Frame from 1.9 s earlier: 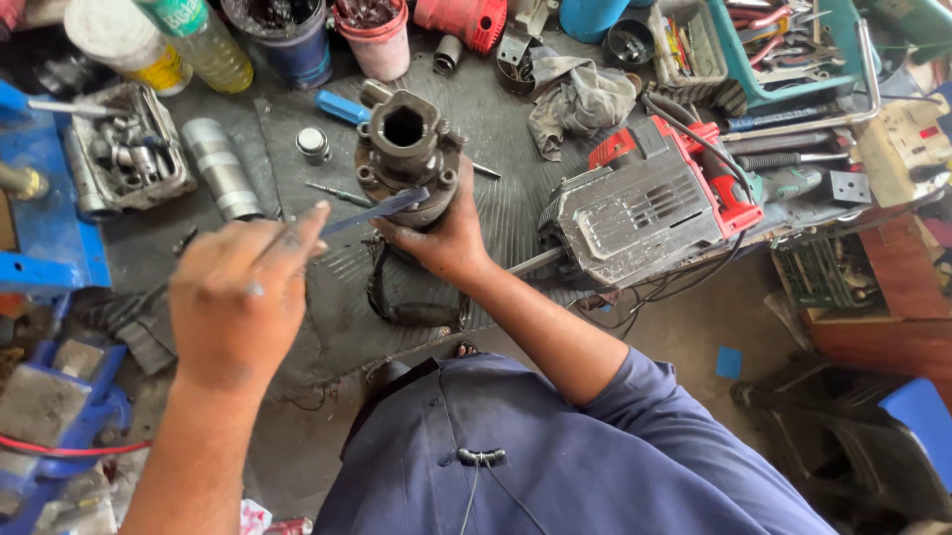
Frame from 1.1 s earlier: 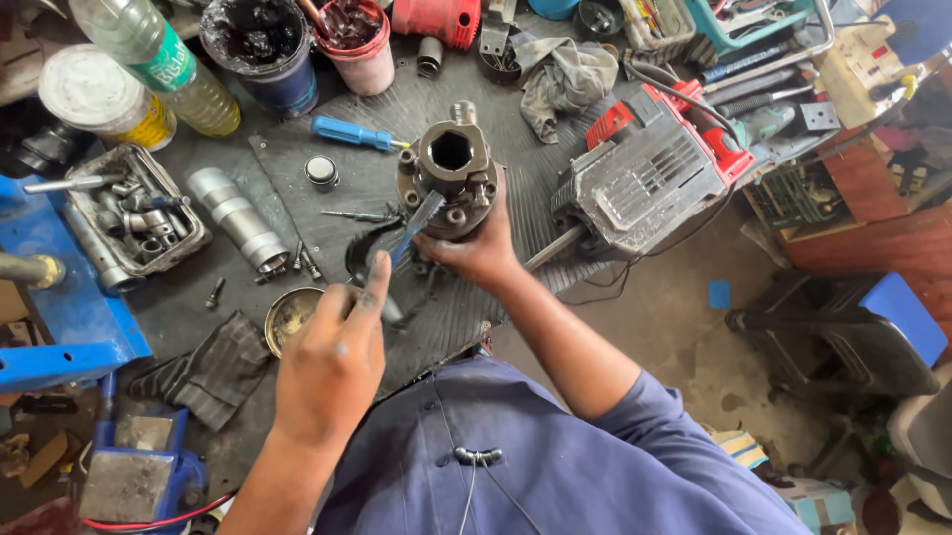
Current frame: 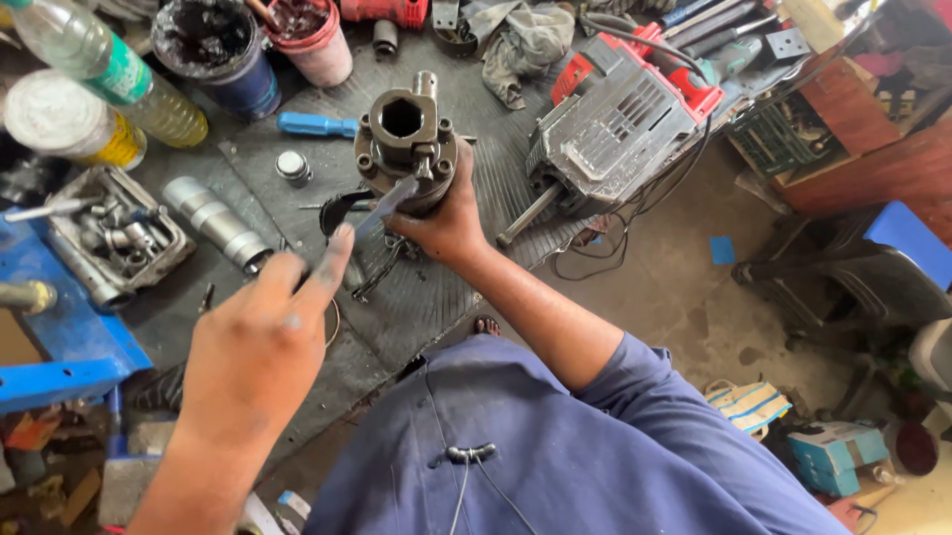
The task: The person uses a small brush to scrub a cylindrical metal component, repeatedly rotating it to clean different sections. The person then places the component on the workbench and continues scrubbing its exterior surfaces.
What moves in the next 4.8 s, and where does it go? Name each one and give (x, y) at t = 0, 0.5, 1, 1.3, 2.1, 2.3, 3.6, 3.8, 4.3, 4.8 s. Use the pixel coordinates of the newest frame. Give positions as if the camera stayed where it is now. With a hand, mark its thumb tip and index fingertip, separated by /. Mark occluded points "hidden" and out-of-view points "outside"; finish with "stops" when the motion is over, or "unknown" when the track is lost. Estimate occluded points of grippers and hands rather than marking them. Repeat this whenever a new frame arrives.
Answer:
blue toothbrush: (357, 232) (415, 198) (421, 193) (419, 213) (366, 246) (410, 242) (321, 286) (286, 298) (381, 281) (479, 254)
cylindrical metal hammer barrel with side handle: (405, 171) (410, 166) (412, 157) (406, 172) (424, 161) (432, 161) (448, 213) (445, 219) (440, 216) (429, 207)
left hand: (306, 298)/(349, 233) (392, 279)/(406, 200) (407, 279)/(416, 214) (417, 293)/(417, 236) (360, 297)/(370, 243) (379, 289)/(403, 247) (375, 369)/(334, 315) (349, 351)/(300, 317) (377, 383)/(359, 335) (462, 274)/(453, 239)
right hand: (384, 213)/(439, 134) (418, 220)/(415, 109) (414, 213)/(408, 112) (412, 222)/(410, 117) (449, 210)/(437, 102) (476, 174)/(469, 65) (483, 307)/(506, 195) (480, 314)/(506, 201) (469, 303)/(500, 179) (431, 269)/(456, 198)

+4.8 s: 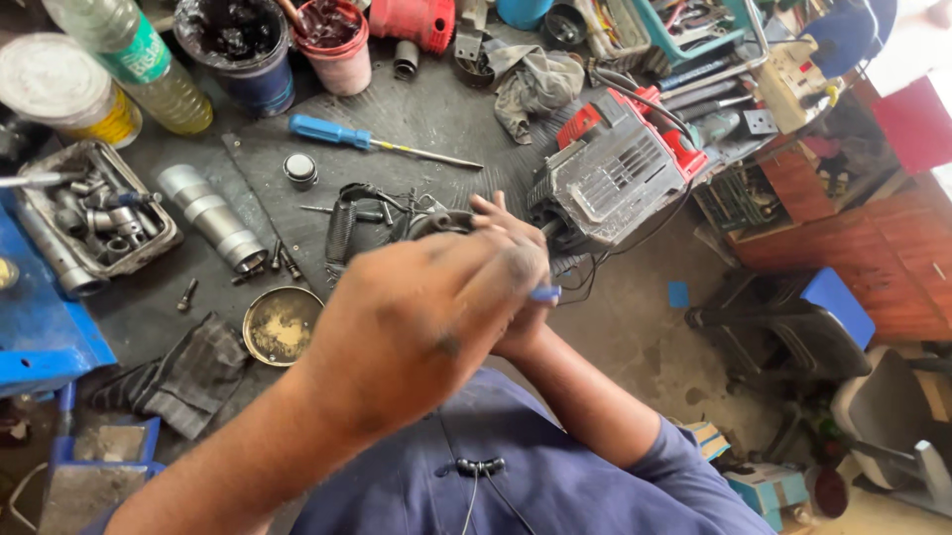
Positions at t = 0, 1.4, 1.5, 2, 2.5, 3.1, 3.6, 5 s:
blue toothbrush: (538, 296) (252, 225) (282, 247) (368, 235) (372, 300) (400, 300) (400, 310) (318, 322)
cylindrical metal hammer barrel with side handle: (454, 235) (476, 181) (487, 175) (489, 184) (494, 206) (486, 249) (513, 326) (533, 216)
left hand: (517, 312)/(518, 280) (247, 230)/(243, 206) (277, 249)/(282, 237) (372, 277)/(373, 253) (376, 333)/(371, 309) (398, 339)/(391, 305) (386, 343)/(387, 314) (382, 348)/(362, 336)
right hand: (457, 296)/(492, 232) (525, 166)/(532, 88) (556, 144)/(543, 72) (584, 176)/(543, 111) (506, 229)/(539, 159) (498, 295)/(526, 187) (499, 377)/(525, 294) (635, 213)/(552, 145)

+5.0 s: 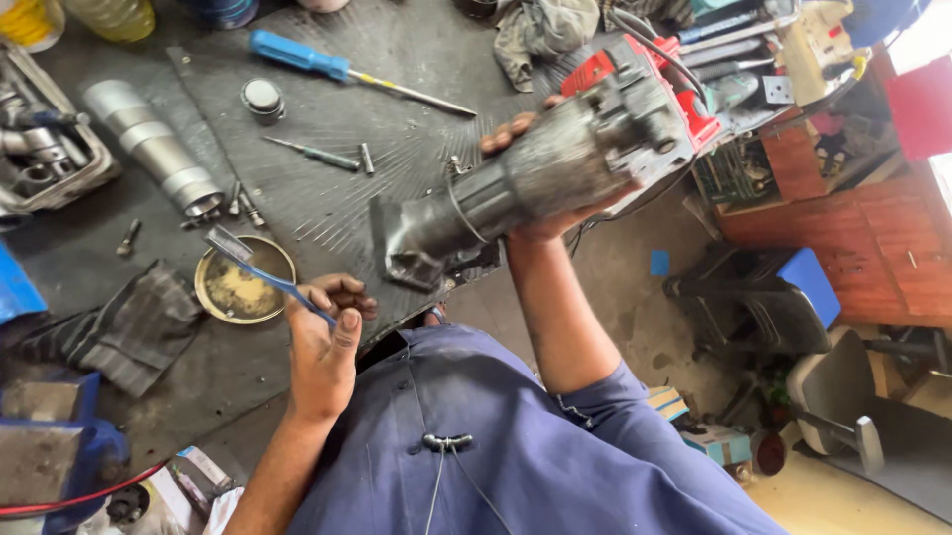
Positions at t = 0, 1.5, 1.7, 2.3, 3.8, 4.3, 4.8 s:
blue toothbrush: (277, 282) (393, 268) (395, 272) (368, 301) (483, 297) (502, 293) (506, 288)
cylindrical metal hammer barrel with side handle: (528, 178) (554, 193) (543, 194) (529, 199) (550, 200) stops
left hand: (350, 316)/(329, 299) (469, 252)/(420, 260) (473, 256)/(415, 257) (362, 319)/(356, 280) (502, 314)/(496, 320) (511, 297)/(527, 304) (504, 296)/(523, 295)
right hand: (644, 185)/(559, 96) (654, 165)/(683, 123) (585, 215)/(593, 191) (569, 151)/(566, 141) (561, 171)/(569, 151) (553, 170)/(568, 151) (553, 169)/(568, 150)

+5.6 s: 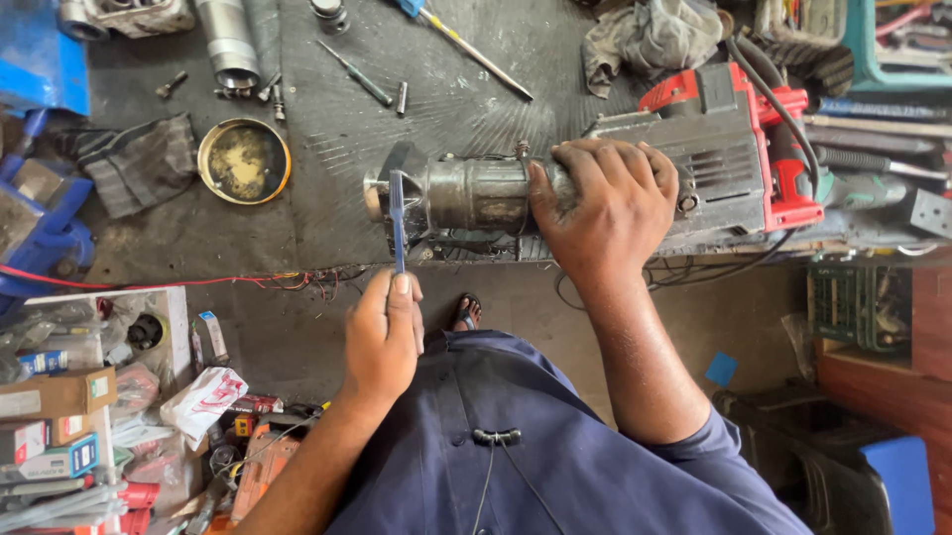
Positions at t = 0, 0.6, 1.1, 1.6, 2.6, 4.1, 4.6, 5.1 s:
blue toothbrush: (399, 256) (410, 253) (399, 258) (333, 257) (333, 233) (418, 238) (444, 252) (345, 234)
cylindrical metal hammer barrel with side handle: (518, 195) (517, 194) (516, 193) (517, 191) (521, 166) (519, 170) (519, 186) (518, 187)
left hand: (413, 278)/(426, 304) (411, 279)/(424, 308) (401, 278)/(411, 306) (348, 278)/(365, 292) (375, 238)/(361, 252) (403, 251)/(405, 265) (427, 263)/(431, 290) (390, 256)/(371, 262)
right hand: (538, 163)/(562, 152) (538, 162)/(562, 154) (540, 164)/(562, 153) (540, 153)/(565, 157) (558, 219)/(559, 115) (551, 219)/(552, 124) (549, 222)/(550, 134) (550, 227)/(543, 135)

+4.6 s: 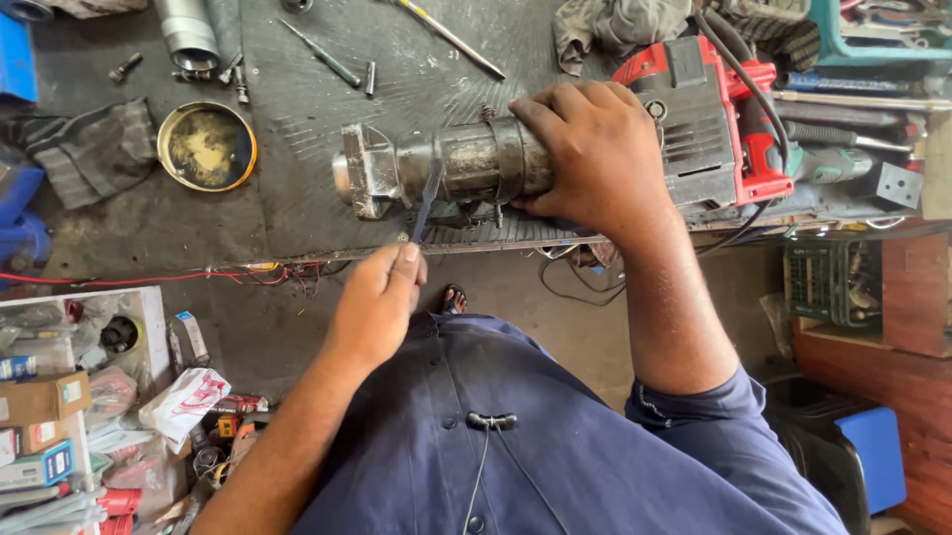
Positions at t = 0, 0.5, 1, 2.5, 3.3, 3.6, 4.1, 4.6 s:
blue toothbrush: (418, 232) (314, 216) (418, 283) (259, 202) (281, 140) (263, 146) (182, 204) (218, 188)
cylindrical metal hammer barrel with side handle: (491, 160) (490, 161) (484, 156) (454, 128) (459, 121) (464, 121) (453, 119) (453, 120)
left hand: (400, 244)/(406, 272) (363, 238)/(343, 246) (423, 266)/(428, 241) (245, 227)/(239, 201) (264, 181)/(285, 136) (237, 196)/(264, 154) (185, 219)/(173, 209) (213, 183)/(219, 194)
right hand: (523, 198)/(519, 104) (524, 202)/(512, 105) (532, 213)/(521, 110) (502, 184)/(499, 76) (506, 173)/(507, 74) (511, 172)/(510, 73) (506, 171)/(504, 72) (503, 172)/(500, 74)

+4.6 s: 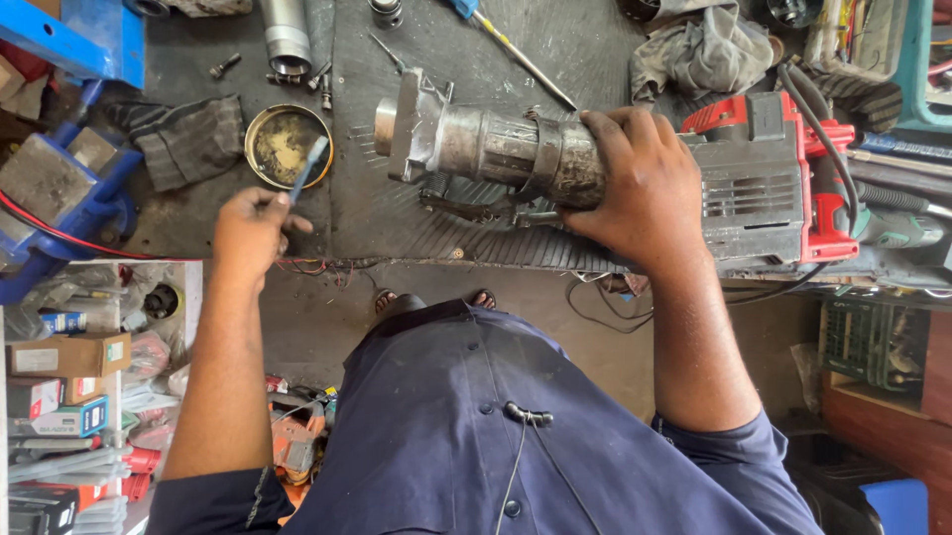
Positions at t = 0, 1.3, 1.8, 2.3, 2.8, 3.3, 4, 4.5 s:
blue toothbrush: (296, 189) (268, 187) (261, 200) (261, 181) (432, 201) (477, 187) (442, 185) (497, 205)
left hand: (293, 184)/(296, 194) (258, 211)/(264, 184) (253, 219)/(260, 191) (250, 216)/(260, 187) (405, 250)/(415, 203) (457, 243)/(480, 186) (430, 246)/(437, 191) (489, 215)/(475, 237)
right hand: (572, 209)/(586, 118) (580, 118)/(590, 119) (591, 122)/(591, 118) (597, 122)/(595, 122) (572, 179)/(601, 118) (579, 212)/(615, 123) (574, 215)/(624, 127) (584, 203)/(634, 116)

